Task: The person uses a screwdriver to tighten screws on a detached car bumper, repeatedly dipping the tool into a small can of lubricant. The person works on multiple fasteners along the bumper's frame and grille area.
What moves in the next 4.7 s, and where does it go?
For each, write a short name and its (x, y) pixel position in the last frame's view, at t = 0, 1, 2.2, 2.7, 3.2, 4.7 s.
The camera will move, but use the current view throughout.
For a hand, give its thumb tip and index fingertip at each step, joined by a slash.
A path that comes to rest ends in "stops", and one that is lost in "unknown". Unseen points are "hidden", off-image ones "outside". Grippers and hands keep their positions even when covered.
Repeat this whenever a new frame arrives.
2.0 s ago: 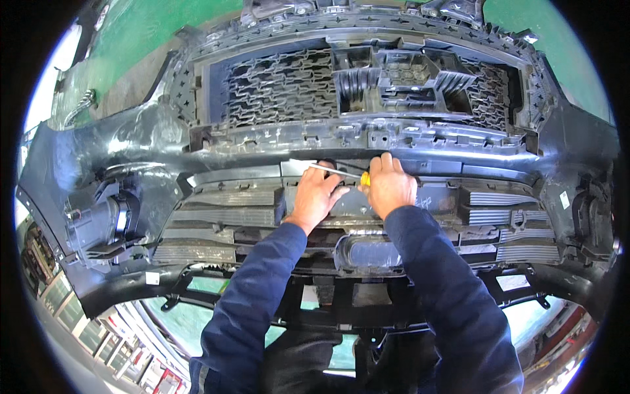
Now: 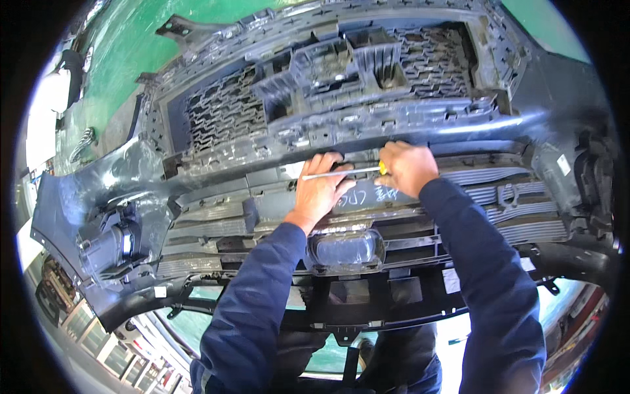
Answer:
yellow-handled screwdriver: (374, 169) (398, 191) (487, 196) (433, 153) (433, 152) (482, 209)
left hand: (351, 187)/(349, 166) (322, 182)/(329, 173) (413, 181)/(406, 164) (414, 174)/(407, 159) (416, 170)/(407, 157) (288, 240)/(280, 220)
right hand: (379, 181)/(388, 162) (414, 224)/(409, 188) (482, 214)/(484, 197) (438, 169)/(446, 155) (437, 164)/(444, 152) (484, 235)/(488, 199)

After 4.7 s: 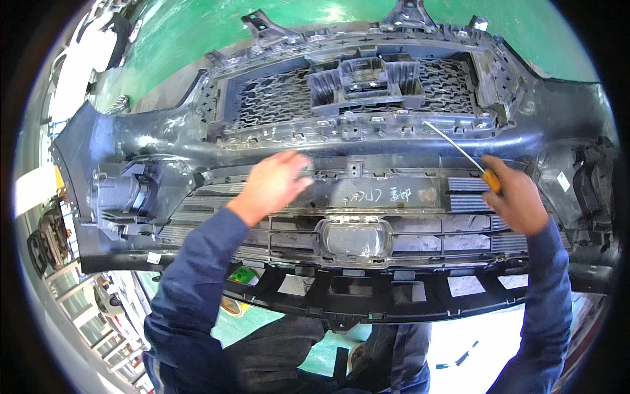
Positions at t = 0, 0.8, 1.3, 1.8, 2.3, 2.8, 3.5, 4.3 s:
yellow-handled screwdriver: (482, 170) (424, 286) (434, 277) (419, 292) outside hidden hidden hidden
left hand: (312, 184)/(309, 165) (306, 217)/(315, 204) (345, 199)/(353, 192) (269, 193)/(272, 185) (206, 315)/(223, 311) unknown
right hand: (487, 197)/(486, 161) (420, 326)/(436, 285) (427, 316)/(446, 278) (409, 338)/(432, 294) outside unknown

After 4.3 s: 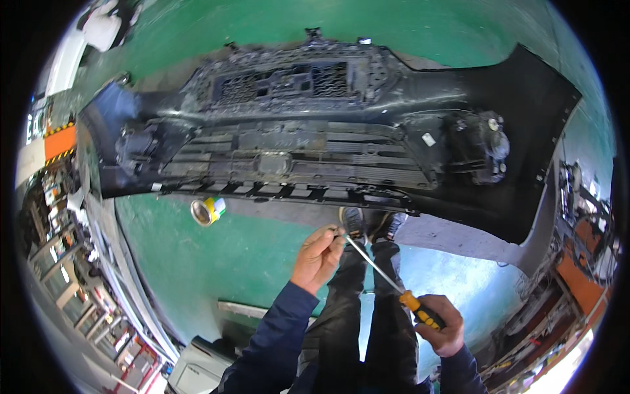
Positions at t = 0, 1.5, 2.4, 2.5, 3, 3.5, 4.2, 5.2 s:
yellow-handled screwdriver: (400, 291) (421, 275) (455, 218) (459, 211) (459, 198) (453, 186) (430, 181) (429, 186)
black car bumper with grille: (276, 121) (276, 121) (276, 121) (276, 121) (276, 121) (276, 121) (289, 137) (310, 146)
small metal screw: (343, 232) (363, 225) (434, 198) (438, 190) (439, 183) (437, 181) (416, 179) (411, 191)
left hand: (326, 233)/(333, 228) (353, 216)/(360, 220) (425, 190)/(427, 195) (432, 186)/(434, 191) (438, 187)/(439, 184) (435, 186)/(436, 185) (447, 212)/(452, 232) (450, 218)/(451, 229)
right hand: (416, 328)/(422, 301) (446, 307)/(447, 284) (460, 252)/(462, 231) (464, 242)/(464, 222) (467, 224)/(464, 208) (462, 207)/(460, 191) (444, 189)/(438, 176) (445, 190)/(436, 176)

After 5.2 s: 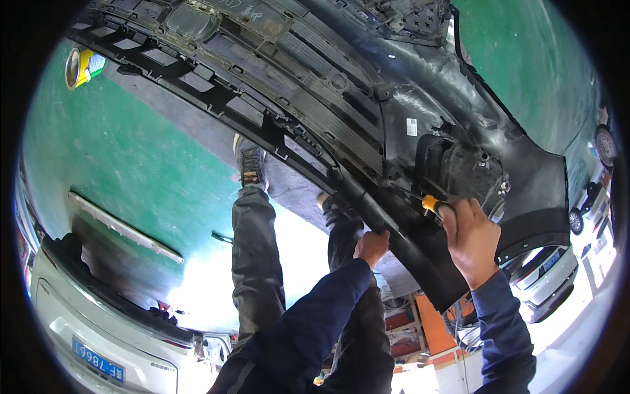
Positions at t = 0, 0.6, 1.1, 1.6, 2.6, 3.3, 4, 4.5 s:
yellow-handled screwdriver: (424, 200) (408, 207) (404, 208) (410, 213) (411, 215) (412, 224) stops
black car bumper with grille: (258, 12) (271, 21) (268, 21) (275, 25) (275, 24) (279, 27) (281, 27) (272, 17)
small metal screw: (388, 183) (372, 186) (366, 182) (373, 185) (374, 185) (379, 191) stops
right hand: (445, 226)/(448, 197) (427, 240)/(431, 218) (432, 242)/(418, 221) (431, 233)/(432, 218) (433, 230)/(435, 217) (427, 250)/(429, 221) (442, 233)/(426, 235) (440, 232)/(430, 233)

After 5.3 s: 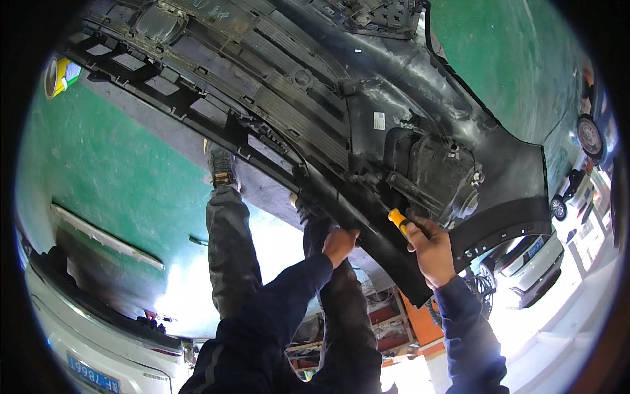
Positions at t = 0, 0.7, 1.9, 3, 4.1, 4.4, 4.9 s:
yellow-handled screwdriver: (392, 213) (437, 237) (440, 273) (393, 103) (352, 47) (333, 67) (314, 64)
black car bumper with grille: (231, 6) outside outside outside outside outside outside
small metal screw: hidden hidden (377, 189) (364, 78) hidden hidden hidden
left hand: (357, 231)/(356, 231) (352, 255)/(335, 255) (368, 175)/(378, 183) (370, 82)/(370, 84) (282, 188)/(269, 193) (298, 170)/(292, 172) (293, 182)/(291, 178)
right hand: (406, 225)/(406, 218) (444, 273)/(454, 246) (449, 315)/(461, 285) (393, 142)/(399, 116) (345, 67)/(343, 51) (330, 84)/(334, 75) (313, 64)/(331, 59)

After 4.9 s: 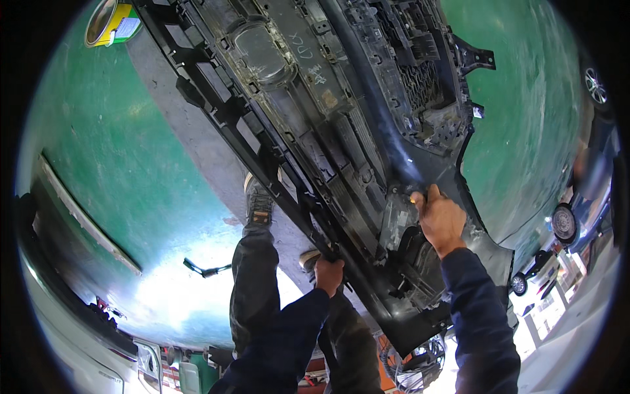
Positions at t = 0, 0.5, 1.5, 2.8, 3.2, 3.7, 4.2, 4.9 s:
yellow-handled screwdriver: (412, 200) (403, 206) (422, 209) (431, 214) (430, 216) (435, 219) stops
right hand: (413, 202)/(424, 202) (406, 214)/(411, 195) (431, 223)/(431, 214) (436, 225)/(443, 213) (444, 222)/(438, 221) (447, 224)/(447, 218) (438, 227)/(439, 223) (443, 230)/(442, 225)

